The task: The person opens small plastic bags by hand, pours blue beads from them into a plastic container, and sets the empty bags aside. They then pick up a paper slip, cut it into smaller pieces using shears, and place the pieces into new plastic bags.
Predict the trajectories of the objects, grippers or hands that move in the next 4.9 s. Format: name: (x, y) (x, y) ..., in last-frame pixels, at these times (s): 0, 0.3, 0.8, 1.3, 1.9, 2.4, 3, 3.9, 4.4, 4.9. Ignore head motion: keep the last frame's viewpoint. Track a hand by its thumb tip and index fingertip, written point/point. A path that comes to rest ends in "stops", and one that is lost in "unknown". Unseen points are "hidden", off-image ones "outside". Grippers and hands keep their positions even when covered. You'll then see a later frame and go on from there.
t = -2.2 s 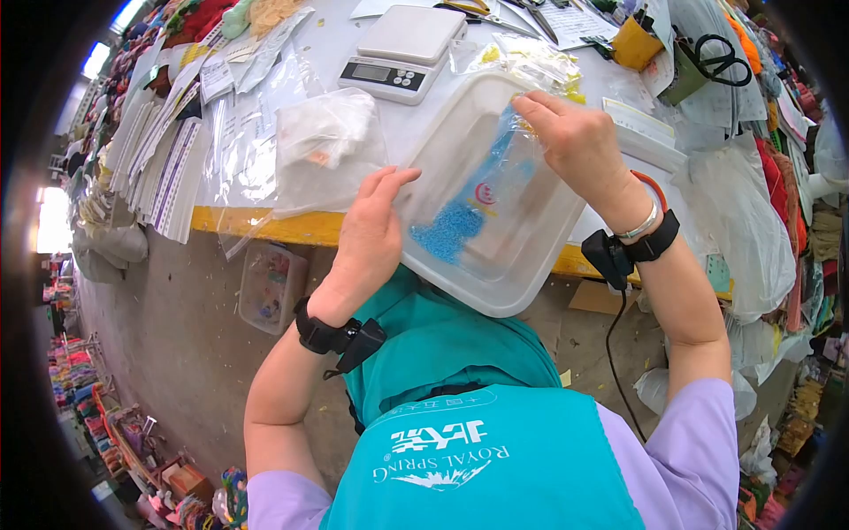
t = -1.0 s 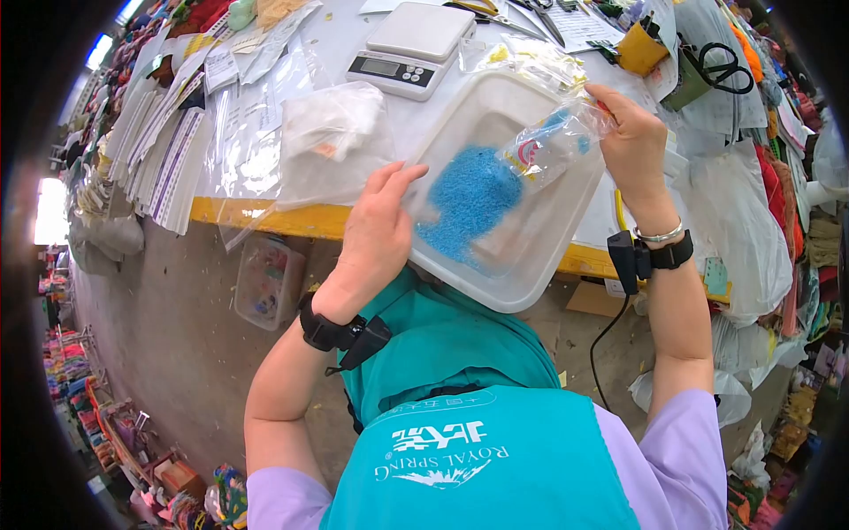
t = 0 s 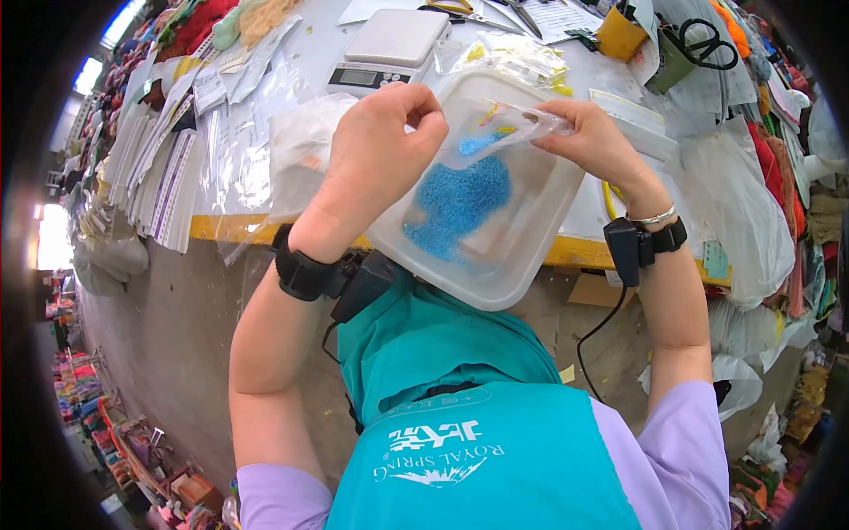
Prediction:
translucent plastic container: (478, 192) (478, 192) (493, 183) (477, 188) (424, 178) (406, 184) (506, 153) stops
clear printed bead bag: (497, 130) (506, 110) (643, 89) (700, 107) stops
folded white paper slip: (634, 126) (634, 126) (634, 126) (634, 126) (634, 126) (674, 162) (669, 185) stops
stack of empty small clear bags: hidden hidden hidden (628, 87) (628, 87) (628, 87) (628, 87) (630, 104) (637, 107) (618, 142)
left hand: (430, 119)/(428, 119) (451, 92)/(447, 103) (419, 148)/(412, 120) (399, 182)/(400, 169) (354, 195)/(360, 186) (336, 208)/(340, 193) (554, 129)/(548, 70) (619, 96)/(605, 63) (622, 96)/(618, 84) (616, 125)/(610, 116)
right hand: (542, 136)/(533, 115) (541, 129)/(536, 114) (674, 105)/(664, 99) (715, 123)/(713, 122) (651, 125)/(647, 109) (670, 196)/(673, 193) (668, 207)/(674, 188) stops

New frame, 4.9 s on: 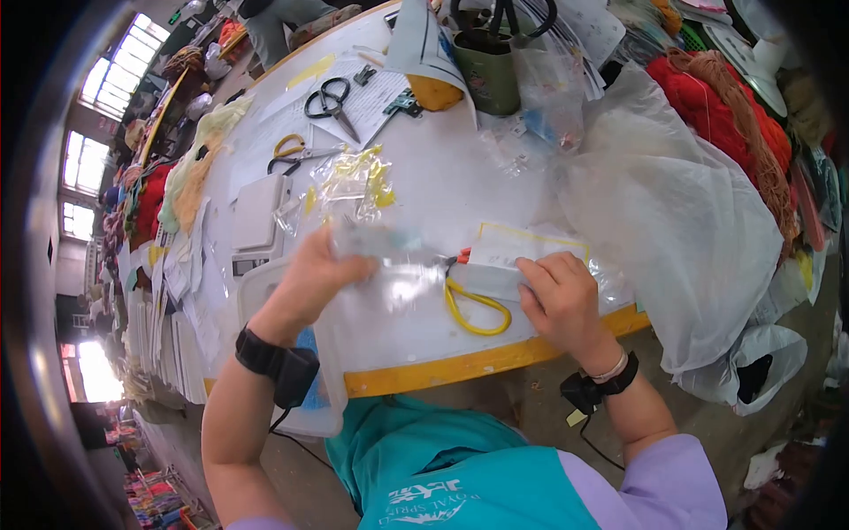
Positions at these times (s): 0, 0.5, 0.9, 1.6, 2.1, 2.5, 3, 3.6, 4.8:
translucent plastic container: (302, 347) (302, 347) (302, 347) (302, 347) (302, 347) (302, 347) (302, 347) (287, 350) (270, 372)
folded white paper slip: (517, 260) (507, 265) (509, 262) (514, 263) (511, 263) (513, 263) (509, 264) (509, 260) (448, 205)
stack of empty small clear bags: (398, 272) (380, 307) stops
pile of small bags of yellow beads: (349, 185) (349, 185) (351, 190) (396, 148) (385, 147) stops
left hand: (374, 265)/(383, 243) (368, 287)/(362, 236) (322, 242)/(304, 187) (379, 173)/(365, 168) (345, 206)/(333, 203) (325, 149)/(321, 150) (308, 220)/(311, 196) (318, 434)/(316, 415) (291, 433)/(277, 413)
right hand: (528, 288)/(525, 263) (524, 288)/(523, 262) (529, 287)/(532, 256) (530, 287)/(533, 258) (530, 285)/(531, 259) (530, 285)/(531, 259) (528, 288)/(528, 264) (515, 305)/(499, 278) (389, 313)/(385, 309)

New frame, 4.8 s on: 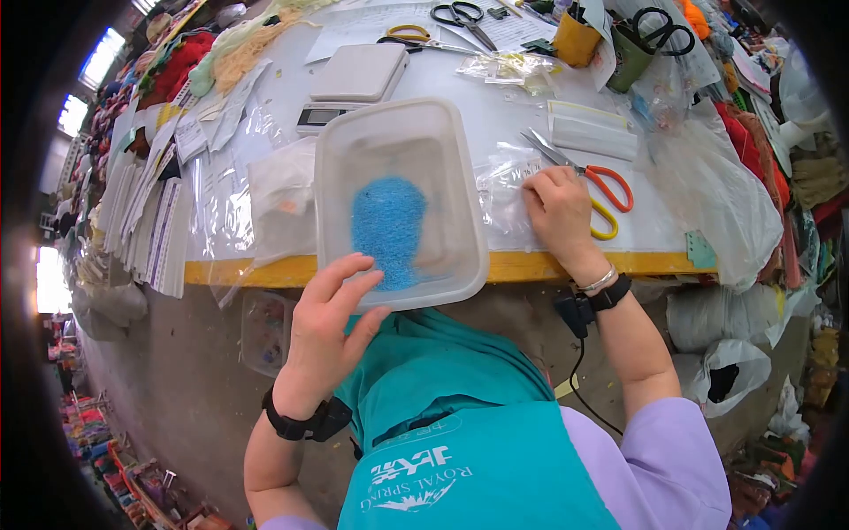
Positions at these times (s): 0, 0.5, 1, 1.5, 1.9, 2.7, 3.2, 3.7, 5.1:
small clear labeled zip bag: hidden (416, 230) (360, 216) (373, 221) (383, 229) (363, 241) (379, 230) (375, 223) (388, 220)
left hand: (378, 310)/(377, 272) (384, 233)/(392, 227) (343, 230)/(351, 233) (367, 233)/(364, 243) (355, 241)/(349, 245) (329, 238)/(333, 229) (343, 229)/(347, 223) (339, 217)/(345, 215) (351, 213)/(355, 204)
right hand: (527, 193)/(528, 187) (443, 247)/(433, 240) (352, 249)/(355, 229) (379, 242)/(375, 239) (389, 229)/(387, 232) (397, 210)/(386, 202) (369, 216)/(363, 213) (371, 207)/(363, 204) (375, 202)/(378, 204)

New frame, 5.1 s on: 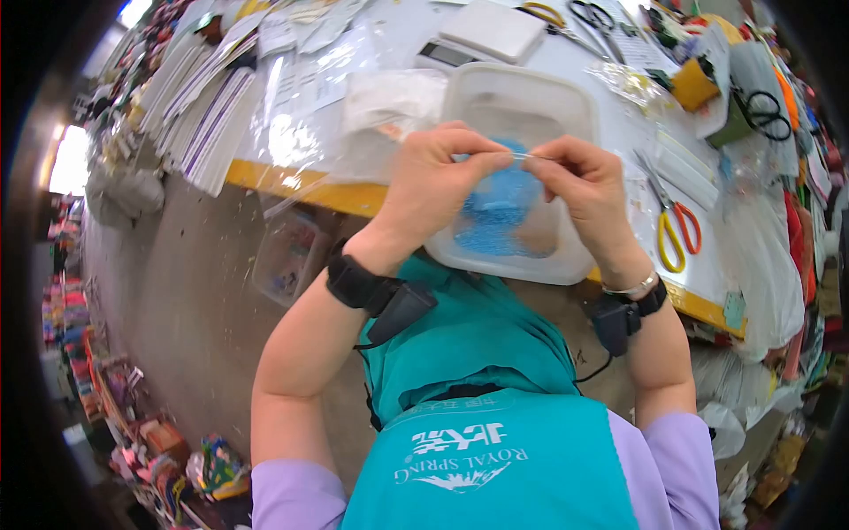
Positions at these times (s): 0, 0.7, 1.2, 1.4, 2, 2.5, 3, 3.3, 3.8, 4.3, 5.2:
small clear labeled zip bag: (504, 183) (562, 196) (532, 195) (512, 193) (603, 112) stops
small clear labeled zip bag: hidden hidden hidden hidden hidden (669, 202) (546, 187) (512, 167) (503, 168) (510, 175) (477, 195)
left hand: (502, 163)/(506, 155) (491, 190)/(487, 185) (482, 176)/(481, 172) (491, 160)/(496, 146) (497, 193)/(510, 178) (512, 220)/(518, 209) (532, 178)/(532, 168) (504, 167)/(502, 169) (522, 190)/(513, 197) (510, 190)/(503, 192) (475, 181)/(474, 178)
right hand: (530, 163)/(528, 166) (522, 192)/(514, 186) (543, 184)/(533, 175) (564, 162)/(550, 165) (629, 194)/(640, 184) (665, 192)/(666, 188) (578, 193)/(572, 175) (530, 196)/(536, 171) (523, 204)/(518, 193) (535, 199)/(530, 201) (494, 56)/(482, 48)

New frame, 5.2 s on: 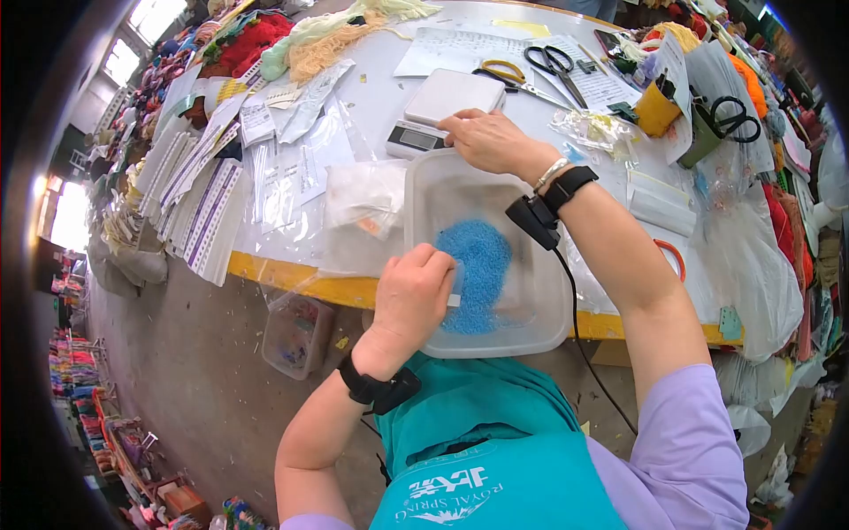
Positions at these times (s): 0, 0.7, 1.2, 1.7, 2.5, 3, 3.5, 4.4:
small clear labeled zip bag: (454, 285) (451, 274) (459, 269) (459, 274) (456, 275) (465, 268) (459, 268) (466, 263)
left hand: (450, 273)/(449, 269) (447, 258)/(445, 255) (441, 250)/(444, 243) (451, 265)/(455, 245) (435, 261)/(428, 260) (442, 252)/(437, 248) (439, 253)/(433, 255) (443, 246)/(436, 248)
right hand: (457, 137)/(445, 128) (462, 140)/(457, 115) (478, 280)/(481, 261) (472, 271)/(469, 270) (478, 256)/(472, 250) (466, 260)/(462, 256) (473, 252)/(464, 242) (468, 247)/(463, 245)

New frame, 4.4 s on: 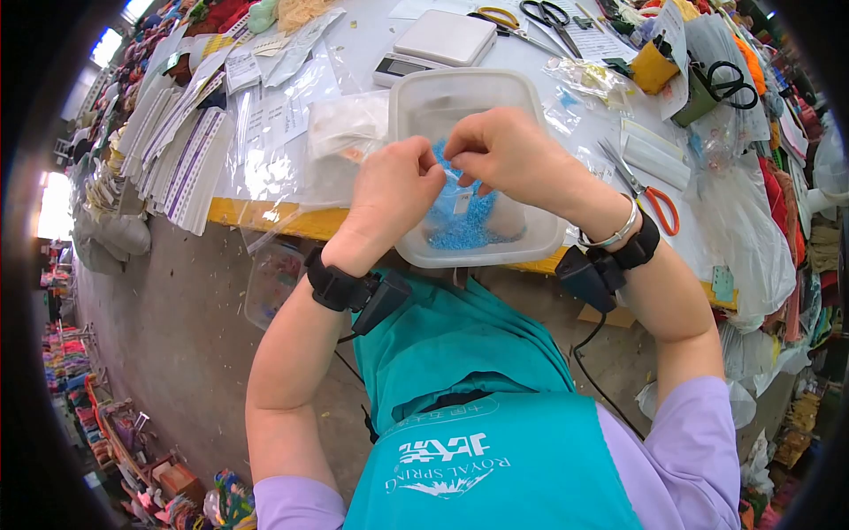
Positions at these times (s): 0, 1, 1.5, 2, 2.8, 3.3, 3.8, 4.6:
small clear labeled zip bag: (455, 192) (464, 185) (464, 194) (581, 89) (581, 105) stops
small clear labeled zip bag: hidden hidden hidden hidden (598, 205) (534, 171) (473, 160) (468, 196)
left hand: (432, 168)/(424, 172) (465, 159)/(462, 157) (445, 174)/(450, 172) (444, 156)/(459, 146) (455, 173)/(463, 173) (515, 171)/(529, 144) (465, 171)/(469, 171) (481, 177)/(475, 188)
right hand: (460, 163)/(454, 163) (478, 157)/(476, 160) (484, 171)/(479, 177) (613, 72)/(596, 66) (600, 196)/(603, 185) (548, 171)/(547, 163) (486, 178)/(482, 163) (489, 194)/(485, 187)

